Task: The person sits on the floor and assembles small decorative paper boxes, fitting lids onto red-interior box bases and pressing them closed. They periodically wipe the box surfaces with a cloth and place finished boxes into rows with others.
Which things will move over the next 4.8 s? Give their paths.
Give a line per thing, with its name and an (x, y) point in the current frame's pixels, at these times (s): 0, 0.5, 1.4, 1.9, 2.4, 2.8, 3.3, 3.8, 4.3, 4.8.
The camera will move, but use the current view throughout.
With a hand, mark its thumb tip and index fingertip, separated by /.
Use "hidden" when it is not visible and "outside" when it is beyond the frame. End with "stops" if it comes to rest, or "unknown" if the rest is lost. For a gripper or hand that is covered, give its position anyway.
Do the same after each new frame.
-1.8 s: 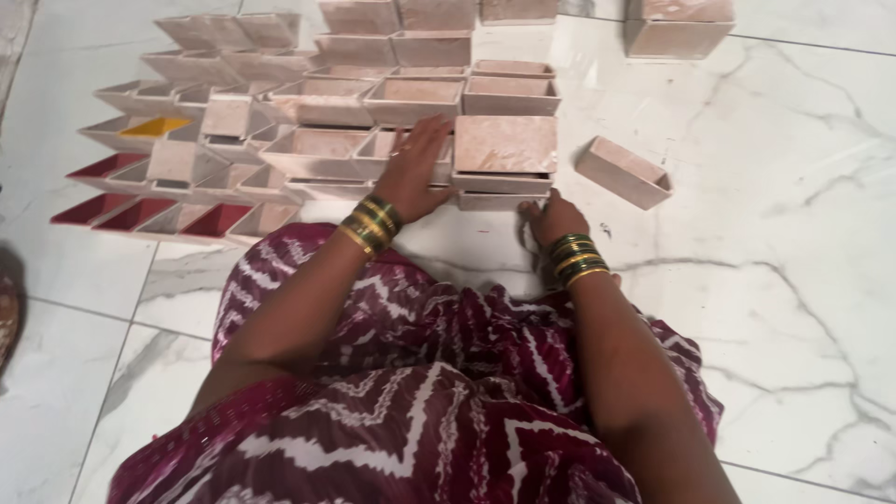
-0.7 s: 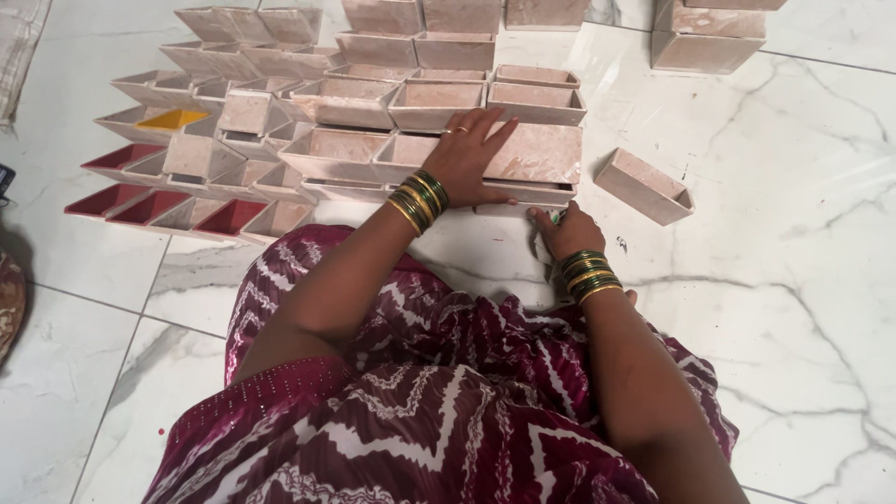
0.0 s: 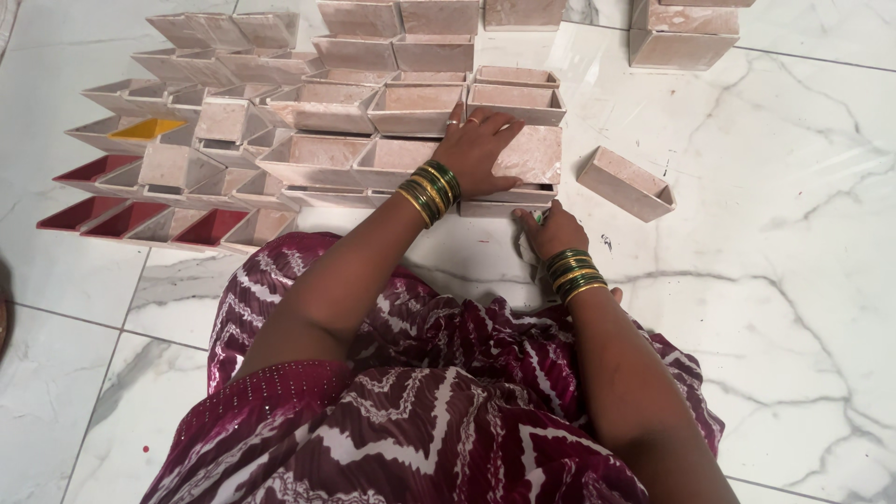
beige marbled rectangular box: (626, 183) (626, 183) (626, 183) (626, 183) (626, 183) (626, 183) (626, 183) (635, 178) (625, 209) (652, 212)
crumpled off-white wiping cloth: (526, 244) (525, 245) (525, 246) (524, 244) (523, 245) (524, 247) (565, 239) (606, 234) (628, 256) (657, 259)
left hand: (515, 186)/(520, 121) (508, 187)/(528, 121) (511, 199)/(533, 134) (514, 200)/(536, 136) (508, 200)/(536, 134) (495, 186)/(511, 111) (310, 262)/(296, 226) (325, 245)/(316, 220) (341, 224)/(330, 203) (464, 234)/(446, 197)
right hand: (514, 212)/(547, 216) (515, 212)/(546, 217) (517, 212)/(547, 218) (515, 209)/(547, 215) (514, 209)/(547, 213) (515, 212)/(546, 215) (575, 201)/(582, 185) (615, 208)/(620, 188) (676, 210)/(683, 203) (717, 221)/(760, 204)

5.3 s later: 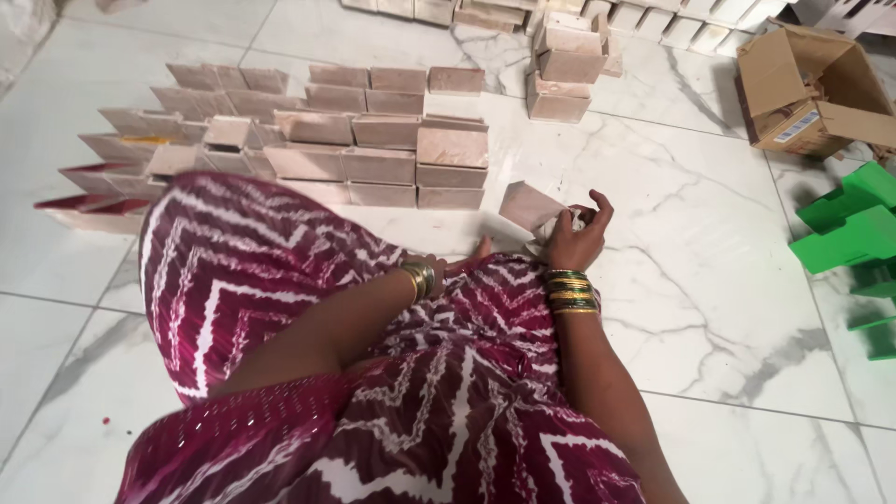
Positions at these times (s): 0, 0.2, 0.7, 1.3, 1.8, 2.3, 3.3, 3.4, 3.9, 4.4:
beige marbled rectangular box: (532, 207) (515, 199) (437, 188) (423, 220) (426, 228) (433, 228) (443, 237) (431, 242) stops
crumpled off-white wiping cloth: (557, 231) (532, 229) (472, 222) (469, 252) (470, 209) (438, 242) (419, 243) (440, 229) (432, 249) (440, 262)
left hand: (446, 284)/(440, 264) (412, 293)/(412, 267) (419, 307)/(418, 309) (378, 226)/(421, 241) (423, 258)/(424, 253) (426, 269)/(429, 253) (426, 273)/(427, 263) (422, 270)/(424, 255) (422, 269)/(421, 242) (422, 273)/(420, 246)
right hand: (567, 212)/(594, 192) (555, 203)/(583, 181) (483, 192)/(502, 165) (468, 239)/(465, 227) (499, 187)/(494, 176) (433, 261)/(431, 247) (426, 260)/(420, 245) (447, 249)/(440, 230) (447, 268)/(433, 241) (449, 274)/(442, 258)

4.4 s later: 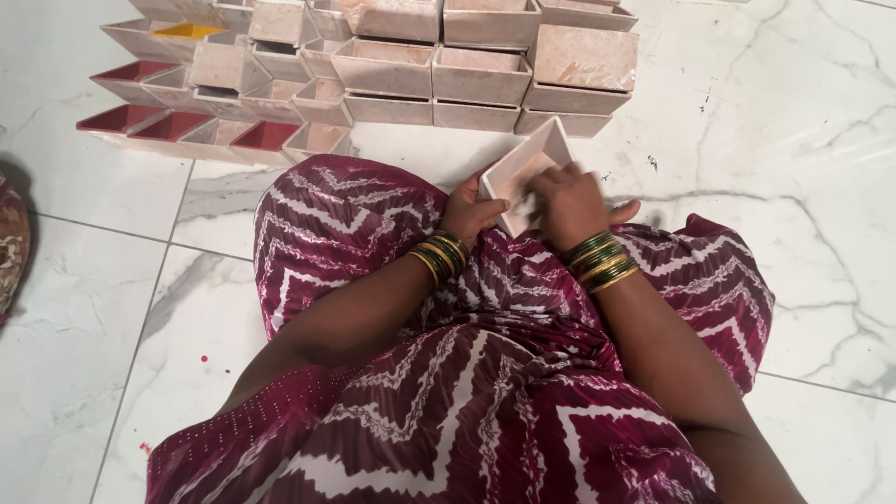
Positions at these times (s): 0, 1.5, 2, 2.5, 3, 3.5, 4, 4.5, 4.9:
beige marbled rectangular box: (528, 174) (515, 195) (536, 187) (536, 176) (541, 177) (524, 190) (517, 169) (495, 146) (480, 140)
crumpled off-white wiping cloth: (532, 199) (539, 207) (591, 154) (598, 147) (610, 149) (571, 161) (582, 151) (533, 162) (544, 190)
left hand: (505, 206)/(503, 171) (520, 219)/(508, 165) (510, 194)/(506, 187) (507, 192)/(511, 184) (513, 192)/(482, 157) (534, 223)/(500, 161) (524, 189)/(487, 165) (487, 154)/(477, 163) (447, 144)/(480, 179)
right hand: (541, 214)/(535, 194) (547, 226)/(536, 207) (587, 173)/(588, 142) (606, 155)/(611, 123) (611, 141)/(609, 134) (571, 166)/(582, 142) (586, 171)/(595, 133) (548, 200)/(534, 162) (551, 208)/(546, 180)

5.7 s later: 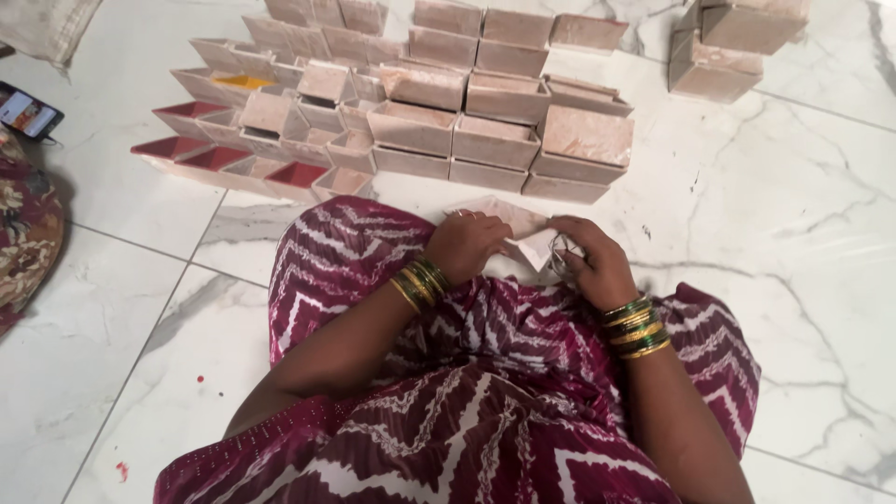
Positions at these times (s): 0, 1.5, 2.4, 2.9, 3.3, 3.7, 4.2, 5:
beige marbled rectangular box: (510, 228) (505, 163) (497, 122) stops
crumpled off-white wiping cloth: (559, 259) (531, 262) (538, 299) (532, 302) (532, 303) (531, 303) (532, 304) (534, 295)
left hand: (509, 249)/(509, 240) (486, 215)/(512, 124) (473, 155)/(512, 93) (471, 158)/(513, 105) (473, 157)/(514, 109) (491, 162)/(511, 108) (503, 171)/(524, 114) (490, 152)/(491, 95)
right hand: (561, 255)/(554, 223) (547, 248)/(533, 242) (529, 296)/(528, 290) (528, 300)/(525, 292) (528, 301)/(524, 290) (525, 302)/(522, 290) (529, 303)/(526, 293) (527, 293)/(526, 283)

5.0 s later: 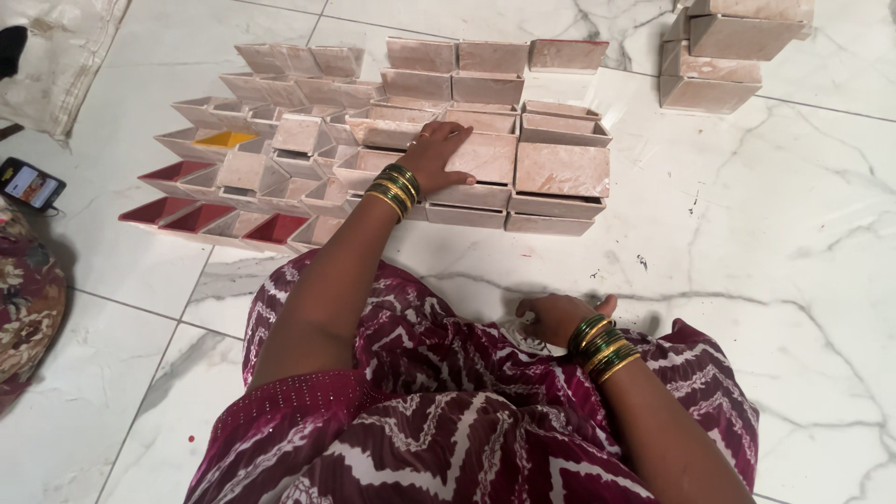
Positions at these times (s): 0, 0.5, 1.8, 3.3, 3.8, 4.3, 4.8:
left hand: (474, 185)/(472, 127) (469, 188)/(475, 137) (465, 203)/(477, 132) (440, 185)/(433, 161) (440, 187)/(433, 165) (476, 196)/(470, 151) (495, 209)/(486, 128)

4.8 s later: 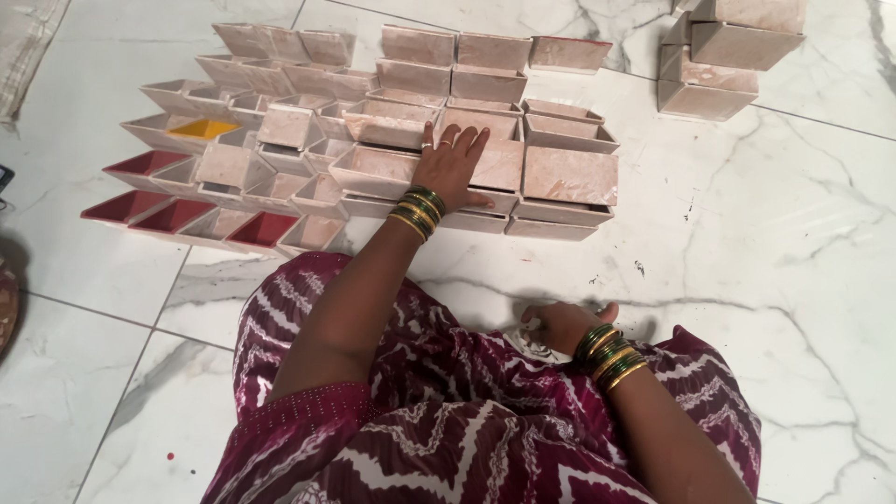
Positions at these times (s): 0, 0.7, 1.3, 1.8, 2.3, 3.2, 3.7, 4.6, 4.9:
left hand: (491, 210)/(485, 126) (419, 118)/(400, 88) (361, 153)/(345, 133) (365, 154)/(324, 137) (374, 171)/(373, 141) (380, 180)/(393, 174) (366, 162)/(358, 140) (332, 176)/(383, 203) (335, 173)/(382, 202)

